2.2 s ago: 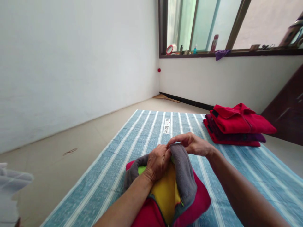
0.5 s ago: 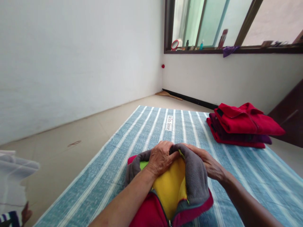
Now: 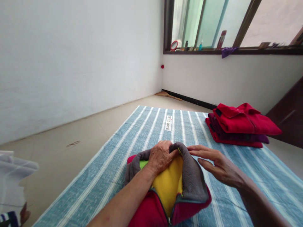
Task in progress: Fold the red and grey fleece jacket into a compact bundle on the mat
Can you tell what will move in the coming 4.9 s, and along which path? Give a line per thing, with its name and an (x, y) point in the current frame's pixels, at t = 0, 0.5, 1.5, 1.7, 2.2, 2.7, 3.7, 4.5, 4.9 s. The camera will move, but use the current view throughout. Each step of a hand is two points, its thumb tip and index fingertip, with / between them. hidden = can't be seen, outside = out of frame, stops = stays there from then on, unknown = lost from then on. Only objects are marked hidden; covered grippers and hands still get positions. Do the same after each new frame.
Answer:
red and grey fleece jacket: (168, 189) (168, 190) (168, 190) (168, 190) (168, 190) (165, 187) (165, 184) (165, 193) (163, 195)
left hand: (180, 148)/(172, 152) (179, 149)/(172, 152) (179, 147)/(171, 150) (178, 146)/(171, 149) (176, 145)/(171, 149) (174, 147)/(173, 148) (174, 142)/(170, 147) (160, 148)/(160, 147) (154, 150)/(154, 149)
right hand: (197, 161)/(184, 156) (193, 154)/(179, 157) (189, 156)/(183, 156) (187, 156)/(182, 155) (184, 156)/(174, 141) (172, 170)/(170, 153) (153, 191)/(157, 166) (154, 197)/(160, 173) (154, 196)/(159, 173)

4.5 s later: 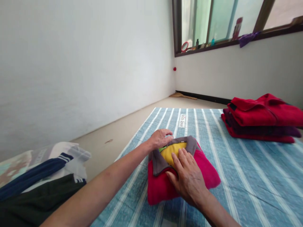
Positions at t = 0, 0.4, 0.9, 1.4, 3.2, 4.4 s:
red and grey fleece jacket: (178, 170) (176, 171) (181, 165) (187, 157) (190, 147) (179, 174)
left hand: (172, 138)/(173, 137) (168, 139)/(169, 139) (191, 137)/(184, 135) (197, 141)/(189, 135) unknown
right hand: (169, 171)/(173, 155) (169, 170)/(172, 155) (165, 169)/(169, 150) (168, 171)/(167, 163) (190, 156)/(189, 148) (189, 156)/(192, 155)

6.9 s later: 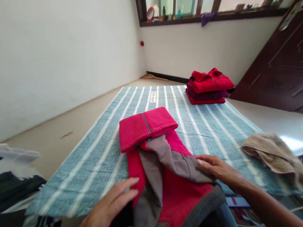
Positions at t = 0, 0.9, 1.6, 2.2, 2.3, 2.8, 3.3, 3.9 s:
red and grey fleece jacket: (163, 167) (157, 154) (151, 136) (148, 129) (149, 128) (149, 129) (149, 132) (149, 134)
right hand: (196, 159)/(192, 165) (163, 122)/(165, 122) (157, 107)/(159, 109) (177, 142)/(178, 128) (178, 142)/(178, 128) (180, 135)/(178, 135) (183, 134)/(181, 131) (186, 135)/(183, 133)

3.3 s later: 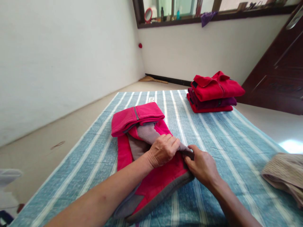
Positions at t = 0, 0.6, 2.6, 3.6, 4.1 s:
red and grey fleece jacket: (146, 154) (146, 156) (150, 160) (148, 155) (147, 158)
left hand: (179, 145)/(177, 145) (178, 152)/(177, 150) unknown
right hand: (188, 155)/(186, 151) (192, 157)/(187, 153) (194, 165)/(187, 163) (192, 164)/(184, 163) (191, 161)/(187, 156)

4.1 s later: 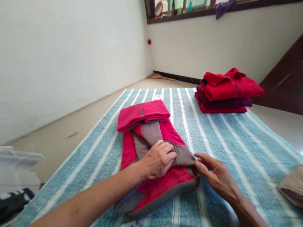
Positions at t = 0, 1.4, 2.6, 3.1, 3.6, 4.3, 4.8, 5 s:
red and grey fleece jacket: (151, 154) (153, 153) (152, 154) (149, 155) (149, 151) (149, 133) stops
left hand: (175, 160)/(176, 159) (173, 161)/(180, 160) (152, 151)/(158, 133) (142, 127)/(147, 115) (144, 117)/(150, 112) (135, 86)/(137, 84) (136, 117)/(145, 108) (137, 103)/(139, 102)
right hand: (197, 162)/(193, 157) (200, 158)/(196, 156) (187, 156)/(177, 150) (170, 157)/(157, 147) (158, 152)/(148, 143) unknown

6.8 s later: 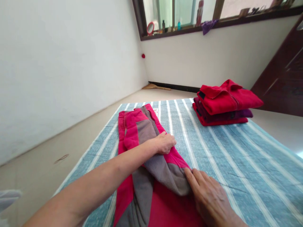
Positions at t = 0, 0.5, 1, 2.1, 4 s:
red and grey fleece jacket: (149, 165) (152, 164) (153, 167) (153, 177) (150, 152)
left hand: (169, 147)/(171, 148) (172, 142)/(173, 144) (179, 152)/(174, 151) (191, 179)/(188, 165) (152, 143)/(146, 136)
right hand: (198, 184)/(186, 171) (207, 186)/(196, 173) (210, 187)/(201, 180) (214, 199)/(202, 191) (140, 118)/(142, 118)

